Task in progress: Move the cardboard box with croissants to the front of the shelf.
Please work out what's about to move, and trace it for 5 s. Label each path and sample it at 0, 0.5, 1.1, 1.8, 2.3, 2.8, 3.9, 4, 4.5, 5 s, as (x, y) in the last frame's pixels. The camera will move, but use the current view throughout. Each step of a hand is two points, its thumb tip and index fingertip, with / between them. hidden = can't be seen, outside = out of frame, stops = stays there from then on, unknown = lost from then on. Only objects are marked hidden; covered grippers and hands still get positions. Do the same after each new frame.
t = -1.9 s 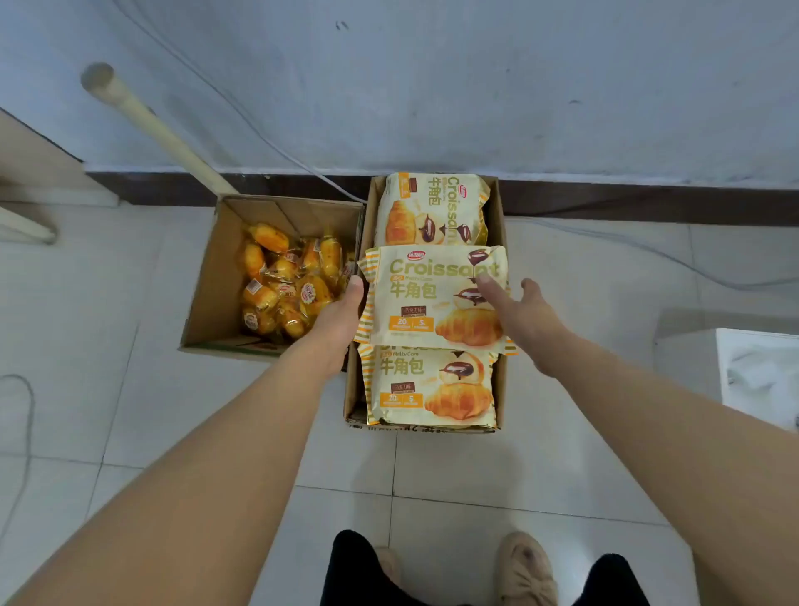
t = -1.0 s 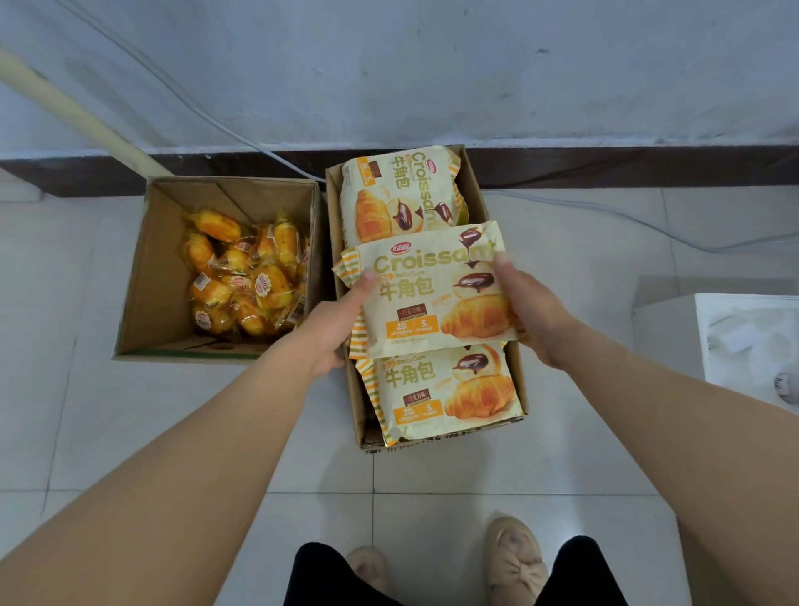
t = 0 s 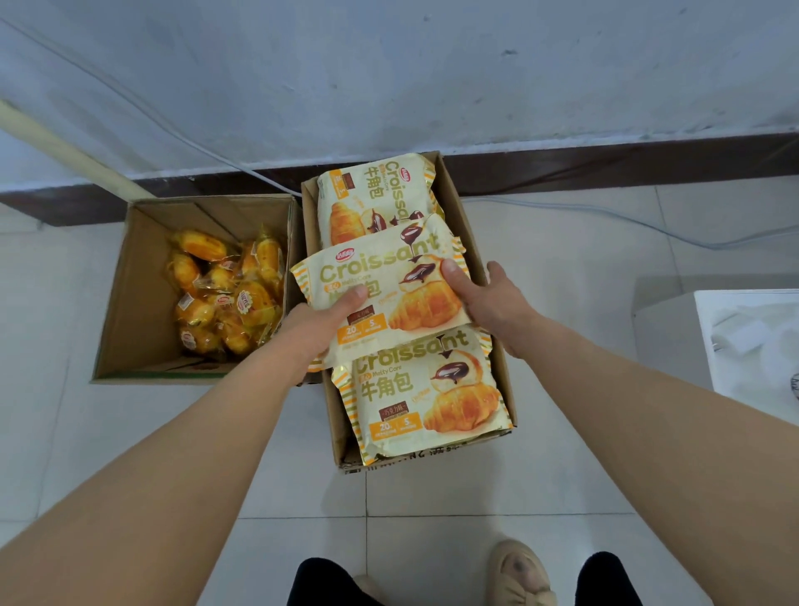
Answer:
cream croissant pack: (377, 200) (374, 203) (377, 203) (372, 161) hidden hidden hidden hidden hidden hidden
right hand: (446, 258)/(484, 262) (473, 270)/(468, 299) (473, 290)/(475, 313) (522, 291)/(536, 318) unknown

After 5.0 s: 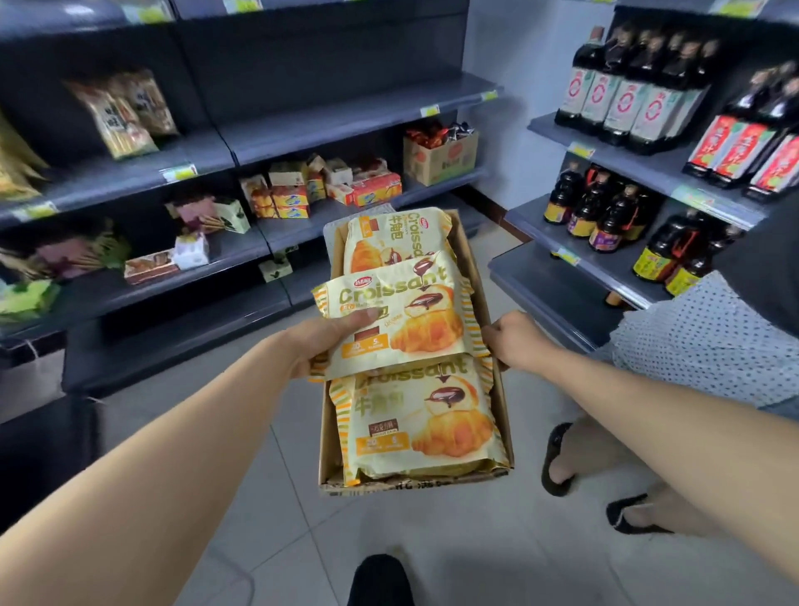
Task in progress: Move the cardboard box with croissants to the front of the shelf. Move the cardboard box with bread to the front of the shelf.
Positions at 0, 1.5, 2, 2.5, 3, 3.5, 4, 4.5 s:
long cardboard box of croissant packs: (409, 355) (373, 181) (376, 190) (378, 195) stops
cream croissant pack: (396, 315) (363, 154) (368, 164) (372, 171) (367, 166) stops
cream croissant pack: (397, 240) (350, 160) (349, 174) (351, 182) stops
left hand: (380, 315)/(376, 334) (358, 148)/(358, 165) (361, 161)/(362, 170) (367, 167)/(365, 179) (365, 158)/(360, 179) (357, 150)/(338, 166) (331, 83)/(320, 83) (251, 55)/(226, 41)
right hand: (483, 330)/(491, 353) (397, 160)/(405, 162) (397, 169)/(404, 173) (399, 175)/(406, 174) (393, 178)/(397, 185) (393, 148)/(401, 150) (341, 77)/(345, 77) (254, 56)/(244, 43)

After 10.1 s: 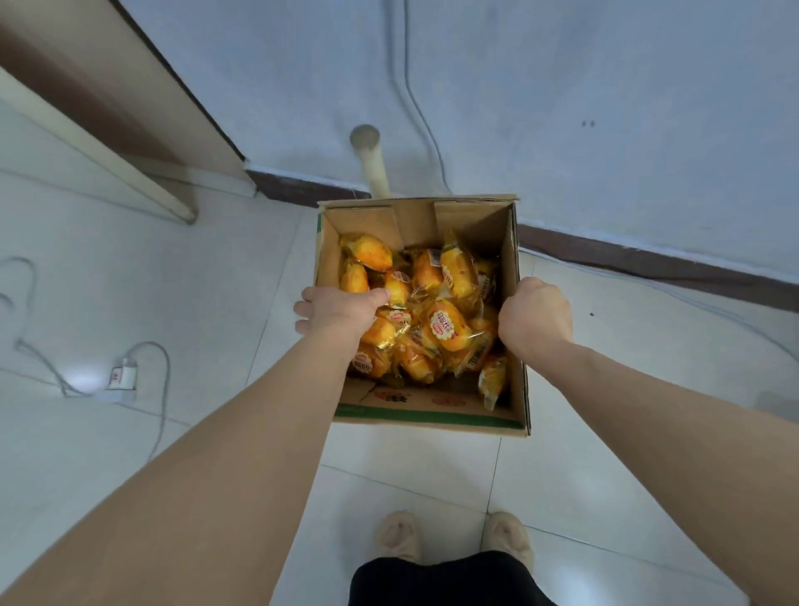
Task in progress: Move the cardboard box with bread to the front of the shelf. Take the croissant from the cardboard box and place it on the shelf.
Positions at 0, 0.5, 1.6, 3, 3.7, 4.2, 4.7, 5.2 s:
square cardboard box of wrapped bread rolls: (422, 315) hidden hidden hidden hidden hidden hidden outside

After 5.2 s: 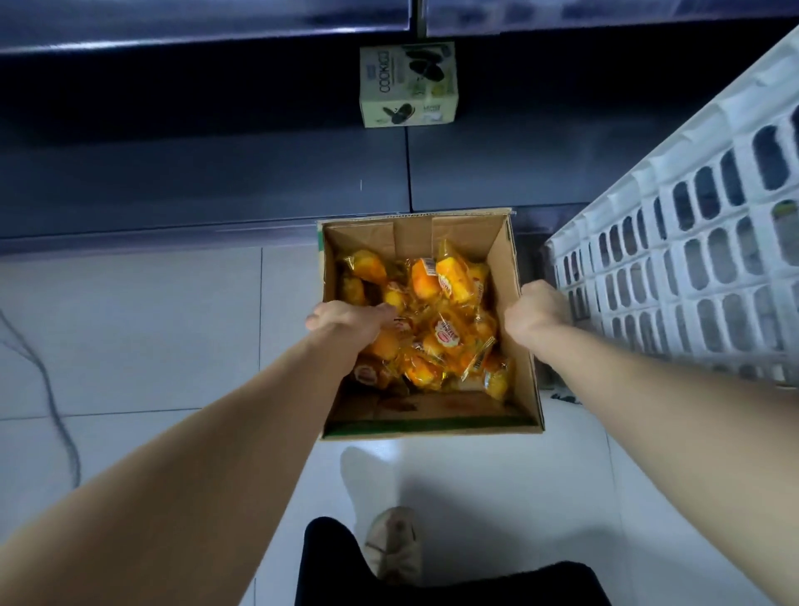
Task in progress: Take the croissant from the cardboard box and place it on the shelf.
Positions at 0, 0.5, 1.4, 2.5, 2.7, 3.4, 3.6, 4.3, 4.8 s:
square cardboard box of wrapped bread rolls: (427, 327) (475, 334) stops
left hand: (394, 300)/(334, 309) (482, 74)/(377, 79) unknown
right hand: (517, 305)/(521, 301) (560, 98)/(576, 99) unknown

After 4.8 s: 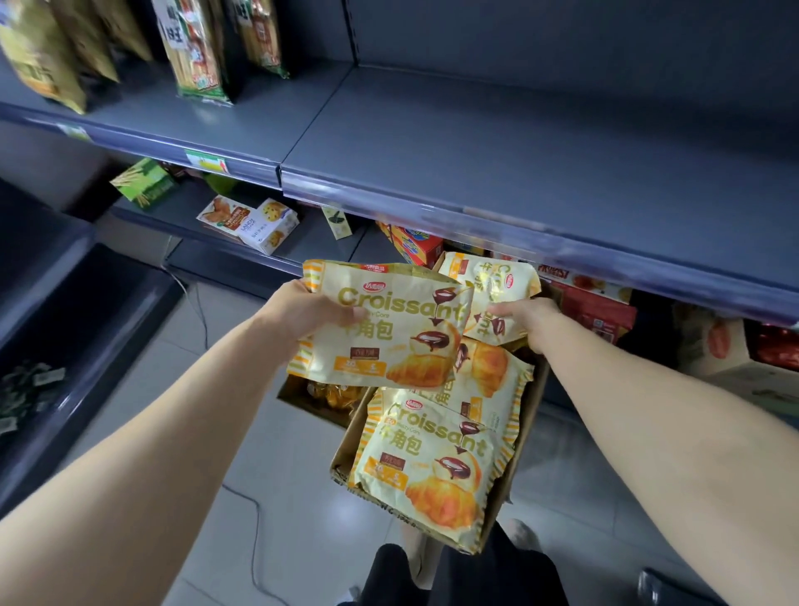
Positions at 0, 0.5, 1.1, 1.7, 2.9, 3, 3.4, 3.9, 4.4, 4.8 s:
cream croissant pack: (382, 324) (377, 258) outside outside outside outside outside outside outside hidden
cream croissant pack: (492, 295) (503, 281) outside outside outside outside outside outside outside hidden
left hand: (368, 319)/(359, 304) (353, 247)/(351, 227) outside outside outside outside outside outside outside (456, 357)/(449, 357)
right hand: (479, 308)/(511, 309) (492, 282)/(522, 266) outside outside outside outside outside outside outside (540, 333)/(536, 325)

